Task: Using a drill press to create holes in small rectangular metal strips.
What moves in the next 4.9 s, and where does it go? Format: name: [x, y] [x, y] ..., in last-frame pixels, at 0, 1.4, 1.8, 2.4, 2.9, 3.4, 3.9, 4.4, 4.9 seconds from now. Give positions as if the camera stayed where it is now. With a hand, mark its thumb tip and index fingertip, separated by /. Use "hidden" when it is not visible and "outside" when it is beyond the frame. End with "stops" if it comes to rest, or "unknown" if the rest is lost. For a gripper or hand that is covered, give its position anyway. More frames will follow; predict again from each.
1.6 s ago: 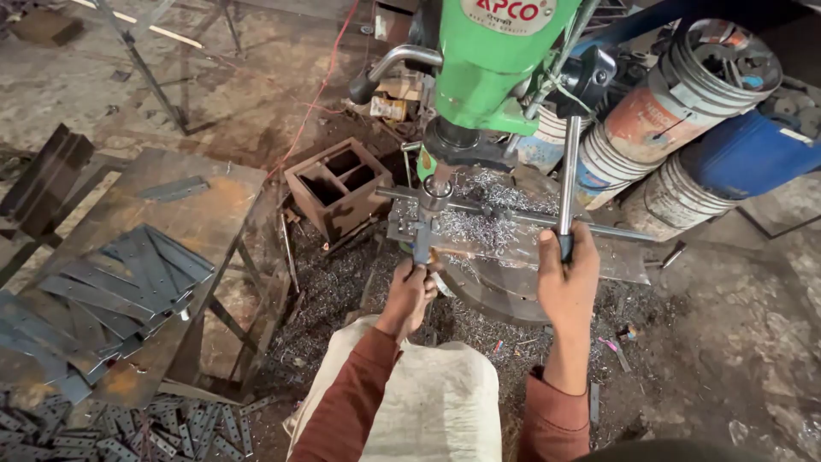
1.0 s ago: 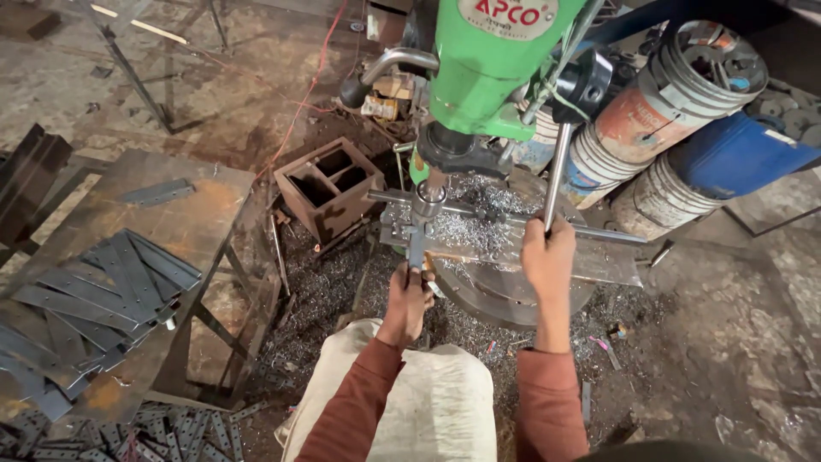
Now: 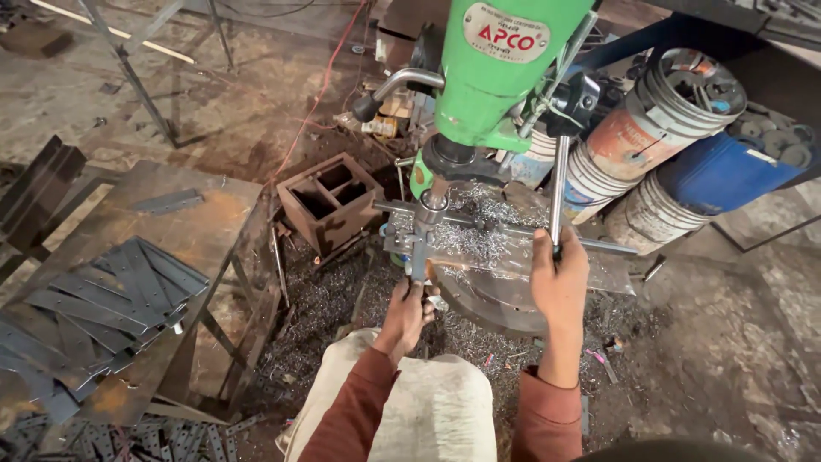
chrome drill press feed lever with black grip: [558, 193] [560, 195] [561, 197] [552, 193] [546, 180] [554, 201] stops
flat gray metal strip: [418, 261] [413, 319] [419, 268] [423, 261] [420, 266] [420, 265] [422, 294] [438, 323] [469, 350]
left hand: [420, 282]/[425, 281] [406, 356]/[407, 354] [420, 296]/[424, 289] [422, 280]/[427, 275] [419, 285]/[429, 279] [421, 285]/[424, 285] [413, 325]/[425, 325] [407, 362]/[414, 347] [432, 380]/[442, 361]
right hand: [541, 230]/[542, 236] [540, 236]/[545, 247] [540, 238]/[544, 248] [526, 223]/[532, 237] [527, 196]/[532, 201] [531, 241]/[538, 251] stops

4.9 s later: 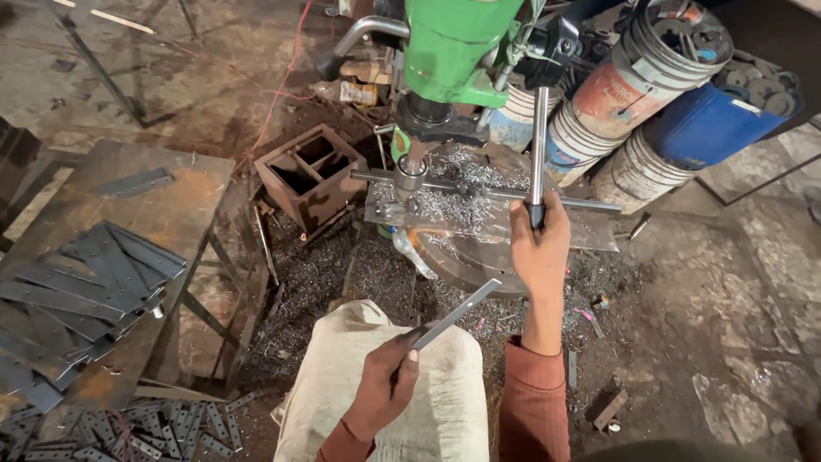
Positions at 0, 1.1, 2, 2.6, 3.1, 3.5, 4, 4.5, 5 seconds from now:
flat gray metal strip: [450, 318] [468, 357] [445, 334] [278, 370] hidden hidden hidden hidden hidden
flat gray metal strip: hidden hidden hidden hidden hidden hidden [75, 272] [383, 258] [397, 236]
left hand: [413, 350]/[423, 330] [412, 393]/[436, 356] [409, 374]/[423, 348] [269, 423]/[265, 409] outside [135, 279]/[101, 278] [128, 277]/[101, 269] [368, 295]/[372, 284] [401, 255]/[403, 254]
right hand: [515, 205]/[524, 211] [513, 202]/[522, 214] [516, 202]/[523, 210] [504, 204]/[508, 204] [506, 202]/[514, 210] [511, 203]/[519, 206] [508, 208]/[514, 209] [511, 214]/[517, 216] [521, 204]/[514, 203]

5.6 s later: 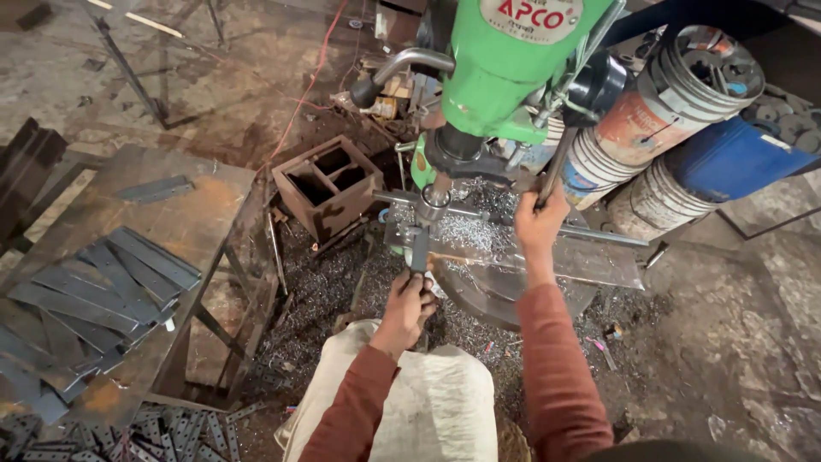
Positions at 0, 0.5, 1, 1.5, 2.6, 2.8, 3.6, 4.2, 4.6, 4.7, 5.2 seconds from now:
chrome drill press feed lever with black grip: [554, 168] [569, 181] [566, 189] [569, 189] [559, 185] [554, 174] [567, 186] [564, 185] [564, 191] [563, 189] [564, 198]
flat gray metal strip: [419, 253] [418, 259] [362, 366] [366, 358] [418, 251] [420, 250] [411, 267] outside hidden hidden hidden
left hand: [420, 276]/[428, 268] [420, 289]/[420, 289] [369, 368]/[364, 351] [355, 386]/[359, 383] [421, 269]/[426, 264] [421, 271]/[424, 266] [409, 297]/[408, 299] outside [72, 423]/[27, 428] [108, 352]/[68, 352] [130, 281]/[114, 289]
right hand: [534, 190]/[534, 189] [548, 227]/[548, 225] [547, 230]/[551, 233] [547, 232]/[550, 233] [534, 215]/[538, 233] [532, 193]/[533, 202] [544, 228]/[551, 229] [539, 229]/[543, 240] [539, 234]/[546, 252] [539, 234]/[547, 251] [539, 241]/[544, 249]

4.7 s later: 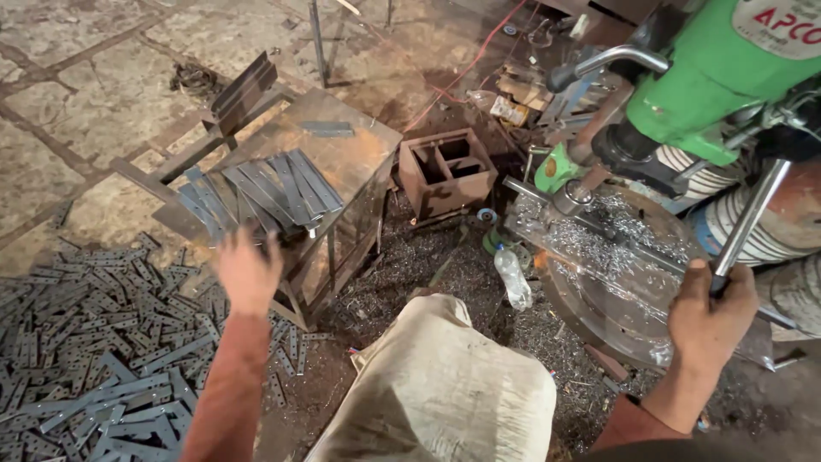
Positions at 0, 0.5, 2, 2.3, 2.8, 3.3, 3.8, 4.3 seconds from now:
chrome drill press feed lever with black grip: [749, 223] [749, 231] [745, 241] [731, 232] [733, 211] [733, 224] [734, 227] [771, 241]
flat gray metal strip: hidden [278, 176] [533, 258] [534, 258] [540, 255] [536, 253] [537, 254] [459, 356]
left hand: [273, 235]/[247, 224] [286, 190]/[273, 193] [528, 277]/[529, 276] [529, 277]/[533, 273] [534, 276]/[538, 277] [532, 272]/[538, 271] [533, 276]/[536, 276] [468, 359]/[466, 350]
right hand: [699, 262]/[701, 281] [701, 267]/[702, 278] [696, 271]/[696, 290] [688, 253]/[688, 268] [695, 221]/[699, 231] [688, 248]/[688, 262] [689, 251]/[692, 264] [715, 279]/[719, 288]

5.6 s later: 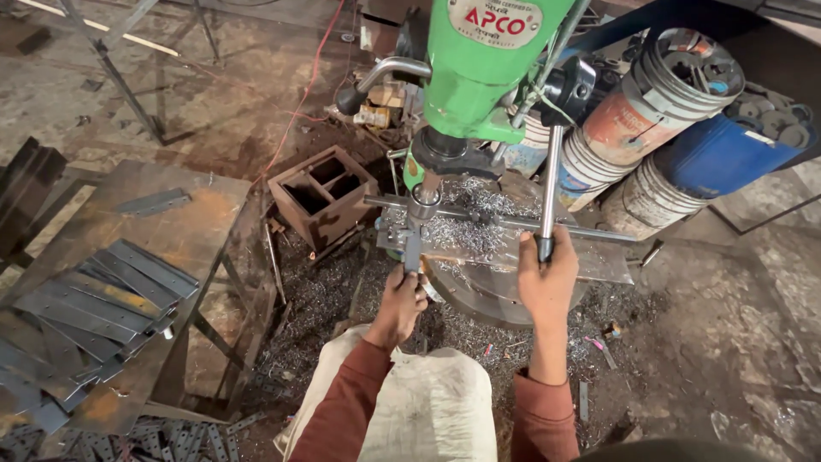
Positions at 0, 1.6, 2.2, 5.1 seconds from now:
chrome drill press feed lever with black grip: [550, 190] [539, 165] [549, 199] [569, 266]
flat gray metal strip: [412, 252] [412, 254] [397, 318] hidden
left hand: [416, 275]/[417, 270] [415, 272]/[419, 268] [386, 353]/[389, 341] unknown
right hand: [525, 234]/[533, 243] [515, 187]/[522, 186] [526, 246]/[540, 242] outside

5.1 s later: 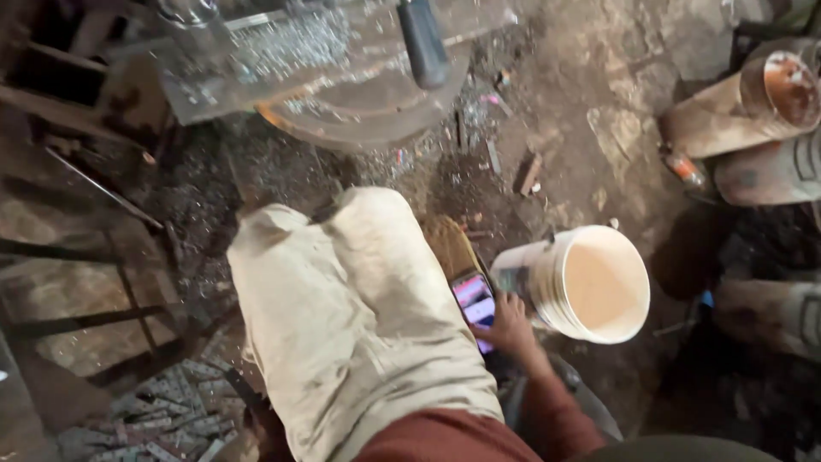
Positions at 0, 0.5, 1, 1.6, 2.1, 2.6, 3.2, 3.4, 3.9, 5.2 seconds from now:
chrome drill press feed lever with black grip: [410, 15] [410, 15] [410, 15] [410, 15] [410, 15] outside outside outside outside outside
flat gray metal strip: hidden hidden hidden hidden hidden outside outside outside outside [151, 174]
right hand: [468, 326]/[498, 291] [485, 346]/[488, 288] [483, 337]/[485, 290] [495, 266]/[491, 260] [417, 50]/outside [302, 10]/[315, 14] outside outside outside [318, 1]/[331, 2]

